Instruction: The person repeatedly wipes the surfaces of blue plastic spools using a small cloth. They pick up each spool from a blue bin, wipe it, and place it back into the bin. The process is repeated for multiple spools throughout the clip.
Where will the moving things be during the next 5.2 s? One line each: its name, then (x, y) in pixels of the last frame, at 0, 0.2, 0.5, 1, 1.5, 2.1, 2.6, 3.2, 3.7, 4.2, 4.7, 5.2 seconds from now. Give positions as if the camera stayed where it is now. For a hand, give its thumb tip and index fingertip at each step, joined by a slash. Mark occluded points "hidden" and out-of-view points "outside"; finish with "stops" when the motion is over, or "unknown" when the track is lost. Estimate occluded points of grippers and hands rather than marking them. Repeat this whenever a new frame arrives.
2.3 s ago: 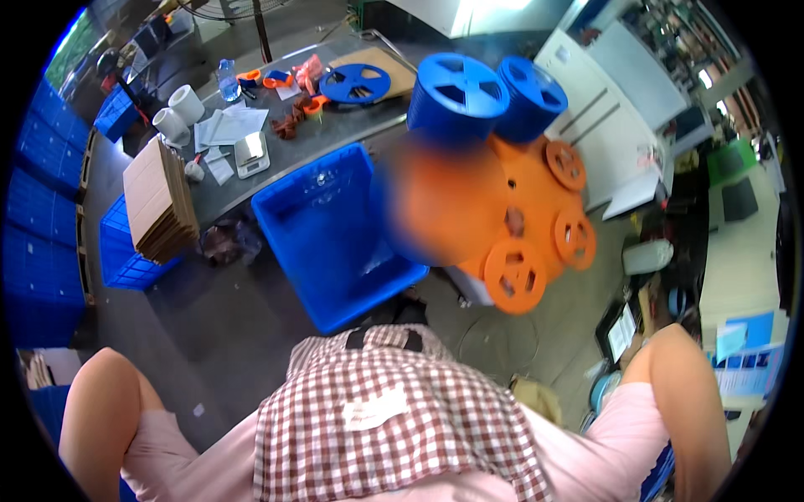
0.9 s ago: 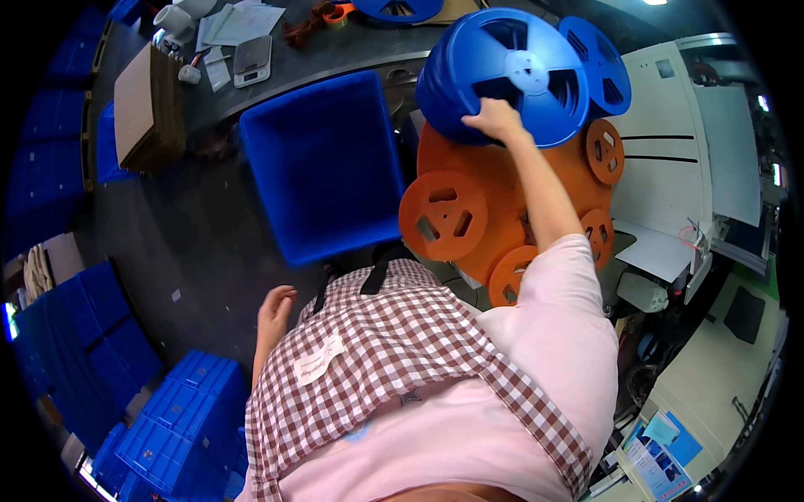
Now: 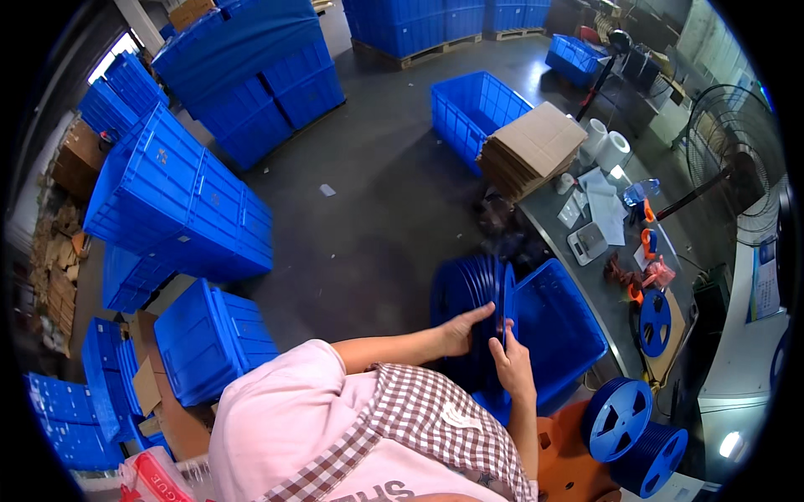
stack of blue plastic spools: (467, 314) (461, 286) (442, 286) (429, 305) (440, 300) (450, 306) (488, 301) (556, 417) (517, 401) (507, 395) (505, 395) (497, 392)
blue plastic spool: (506, 307) (502, 276) (575, 308) (586, 353) (549, 415) (592, 409) outside outside outside outside outside (521, 458)
blue plastic spool: hidden hidden hidden hidden hidden hidden hidden (543, 420) (510, 405) (503, 396) (504, 395) (498, 393)
left hand: (493, 301)/(506, 318) (463, 265)/(483, 283) (409, 258)/(415, 257) (404, 285)/(407, 283) (421, 286)/(422, 283) (421, 300)/(422, 290) (459, 268)/(458, 262) (555, 356)/(557, 362) (524, 350)/(525, 356) (522, 339)/(522, 347) (523, 340)/(518, 347) (520, 341)/(504, 333)
right hand: (489, 340)/(497, 330) (496, 331)/(496, 328) (599, 358)/(589, 356) (588, 403)/(573, 400) (549, 431)/(526, 436) (579, 480)/(572, 465) outside outside outside outside outside (498, 493)/(487, 476)

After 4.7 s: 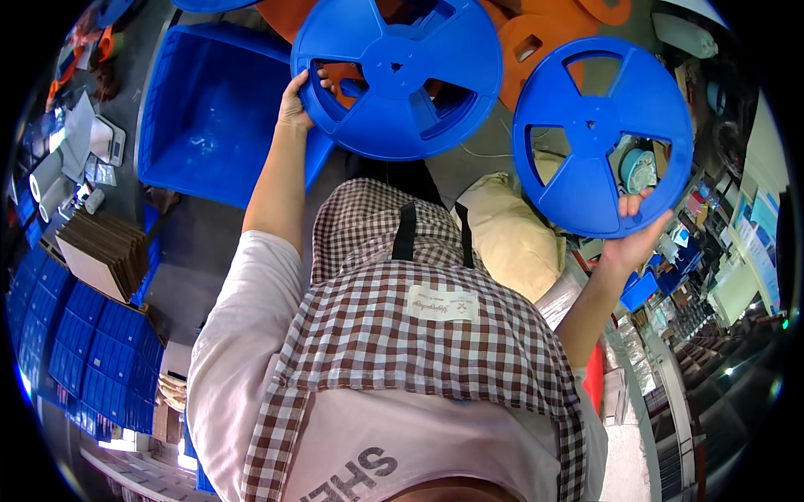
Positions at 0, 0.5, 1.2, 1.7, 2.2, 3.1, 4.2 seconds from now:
stack of blue plastic spools: (397, 69) (394, 70) (423, 71) stops
blue plastic spool: (597, 131) (516, 103) (589, 105) (576, 110) (601, 161) (457, 193) (284, 259)
blue plastic spool: (397, 67) (394, 70) (394, 282) stops
small brown cloth: outside outside outside outside outside (481, 119) (338, 306)
left hand: (305, 72)/(319, 67) (308, 74)/(307, 81) (503, 72)/(469, 26) (516, 32)/(512, 21) (466, 8)/outside (478, 179)/(490, 160) (341, 332)/(333, 330)
right hand: (672, 213)/(642, 190) (571, 127)/(539, 126) (665, 208)/(642, 184) (620, 173)/(583, 126) (605, 174)/(573, 156) (506, 167)/(424, 227) (300, 217)/(281, 264)

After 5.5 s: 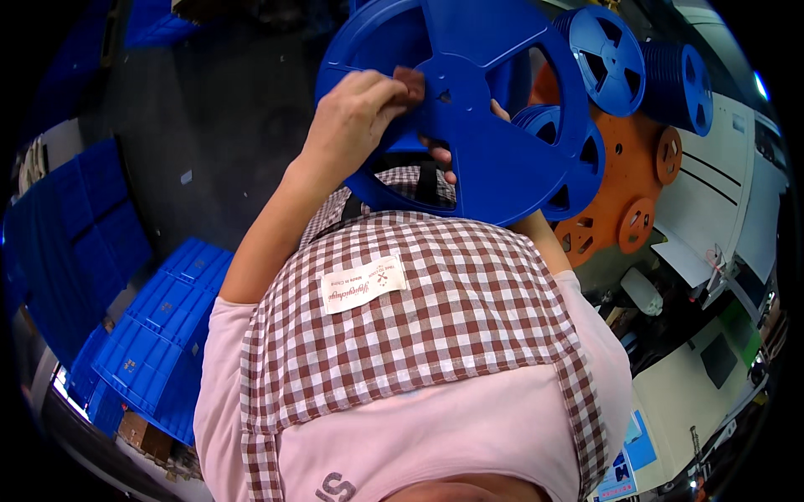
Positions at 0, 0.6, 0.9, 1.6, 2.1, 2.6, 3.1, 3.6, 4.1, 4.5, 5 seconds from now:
blue plastic spool: (448, 97) (432, 93) (451, 90) (428, 89) (442, 100) hidden hidden hidden hidden hidden hidden
blue plastic spool: (562, 163) (562, 163) (562, 163) (562, 163) (562, 163) (537, 176) (553, 164) (503, 117) (453, 123) stops
small brown cloth: (407, 87) (461, 131) (310, 121) (330, 162) (308, 283) (315, 206) (321, 155) (445, 60) (450, 174) (494, 145) (388, 90)
left hand: (397, 105)/(403, 91) (441, 149)/(454, 132) (312, 128)/(310, 107) (340, 151)/(330, 148) (304, 271)/(303, 270) (312, 184)/(320, 186) (321, 134)/(329, 130) (429, 71)/(446, 45) (422, 174)/(444, 163) (459, 148)/(488, 139) (364, 108)/(379, 88)
right hand: (494, 99)/(433, 102) (482, 120)/(460, 94) (493, 89)/(441, 95) (482, 88)/(482, 82) (451, 115)/(458, 102) (529, 183)/(561, 195) (539, 189)/(560, 180) (527, 158)/(485, 134) (492, 154)/(462, 139) (483, 152)/(474, 138) (495, 159)/(445, 144)

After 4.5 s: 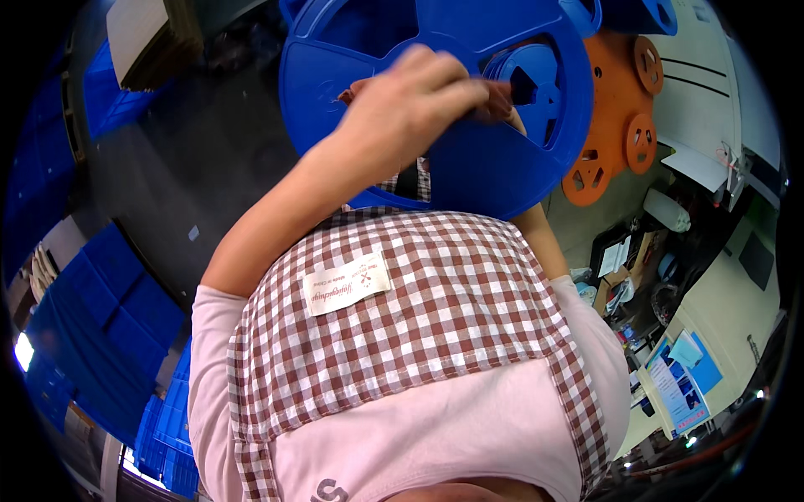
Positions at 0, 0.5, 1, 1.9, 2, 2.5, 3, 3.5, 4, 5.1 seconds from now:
blue plastic spool: (433, 80) (407, 85) (421, 75) (353, 80) (376, 74) (427, 56) (427, 56) hidden hidden hidden
blue plastic spool: (538, 93) (538, 93) (538, 93) (538, 93) (538, 93) (538, 93) (538, 93) (537, 122) (561, 86) (424, 73)
small brown cloth: (491, 99) (350, 66) (382, 171) (309, 166) (326, 198) (337, 318) (321, 306) (318, 245) (299, 143) (471, 109)
left hand: (450, 110)/(482, 94) (330, 93)/(339, 66) (386, 169)/(377, 138) (285, 135)/(311, 124) (313, 164)/(330, 159) (321, 292)/(332, 289) (307, 278)/(319, 277) (323, 236)/(319, 230) (303, 114)/(313, 101) (453, 119)/(468, 110)
right hand: (483, 109)/(469, 95) (497, 114)/(437, 108) (446, 78)/(413, 76) (429, 129)/(411, 97) (412, 111)/(409, 100) (430, 98)/(435, 92) (424, 105)/(437, 92) (505, 126)/(546, 138) (559, 122)/(526, 101) (481, 104)/(450, 108)

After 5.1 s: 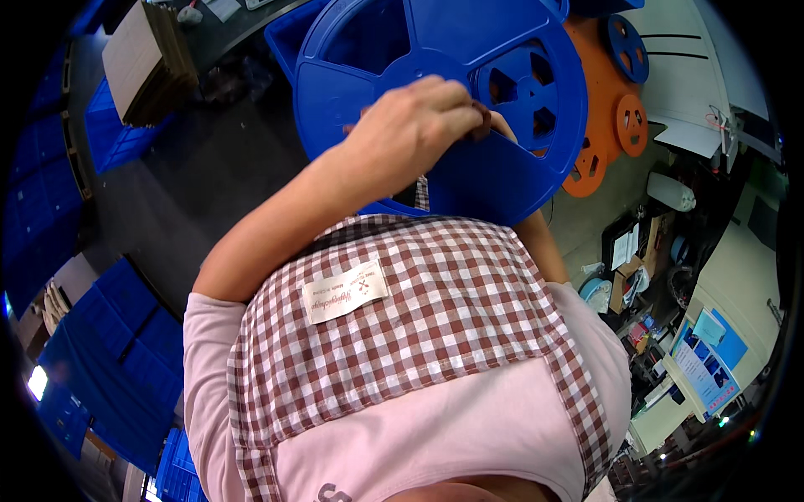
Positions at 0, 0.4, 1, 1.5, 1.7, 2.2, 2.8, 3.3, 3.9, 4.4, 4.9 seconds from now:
blue plastic spool: (433, 90) (433, 95) (424, 97) (412, 102) (411, 92) (353, 125) (370, 94) (417, 42) hidden hidden hidden
blue plastic spool: (528, 95) (528, 95) (528, 95) (528, 95) (528, 95) (528, 95) (528, 95) (528, 95) (528, 95) (544, 103) (486, 69)
small brown cloth: (479, 118) (371, 126) (399, 162) (389, 193) (364, 191) (316, 231) (329, 270) (354, 311) (338, 258) (314, 226) (381, 35)
left hand: (461, 129)/(476, 119) (359, 139)/(371, 124) (386, 170)/(403, 160) (372, 209)/(382, 195) (386, 204)/(371, 164) (309, 190)/(320, 188) (316, 238)/(328, 236) (341, 280)/(351, 275) (333, 234)/(343, 227) (315, 209)/(318, 196) (391, 52)/(393, 14)
right hand: (487, 111)/(457, 117) (488, 110)/(441, 110) (483, 117)/(440, 108) (482, 120)/(427, 114) (449, 81)/(405, 97) (391, 210)/(386, 158) (378, 108)/(380, 103) (428, 79)/(431, 72) (432, 116)/(434, 103) (515, 115)/(551, 116) (501, 92)/(443, 77)

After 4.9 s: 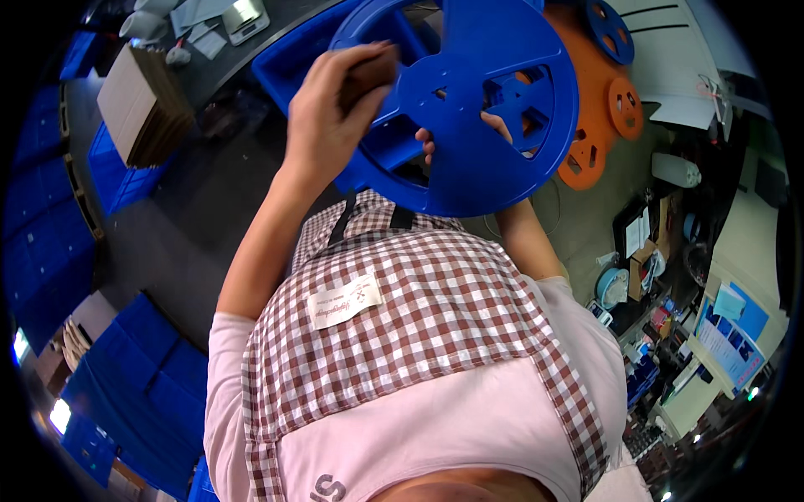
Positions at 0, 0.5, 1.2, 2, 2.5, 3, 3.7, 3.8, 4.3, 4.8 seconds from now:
blue plastic spool: (445, 94) (316, 173) (349, 144) (328, 154) (329, 144) (345, 137) hidden hidden hidden hidden
blue plastic spool: (520, 98) (520, 98) (520, 98) (520, 98) (520, 98) (520, 98) (520, 98) (520, 98) (509, 134) (464, 91)
small brown cloth: (371, 72) (440, 114) (353, 91) (360, 124) (317, 219) (348, 237) (347, 340) (342, 320) (327, 271) (339, 120)
left hand: (382, 86)/(379, 51) (435, 118)/(450, 106) (362, 113)/(368, 92) (358, 143)/(364, 129) (325, 186)/(319, 179) (352, 204)/(350, 208) (347, 319)/(345, 315) (342, 298)/(341, 292) (332, 256)/(329, 248) (350, 118)/(353, 97)
right hand: (487, 111)/(432, 104) (453, 137)/(408, 152) (461, 124)/(410, 123) (457, 125)/(411, 133) (461, 116)/(404, 130) (444, 103)/(434, 110) (378, 159)/(384, 146) (382, 175)/(383, 157) (487, 147)/(525, 140) (500, 114)/(450, 108)

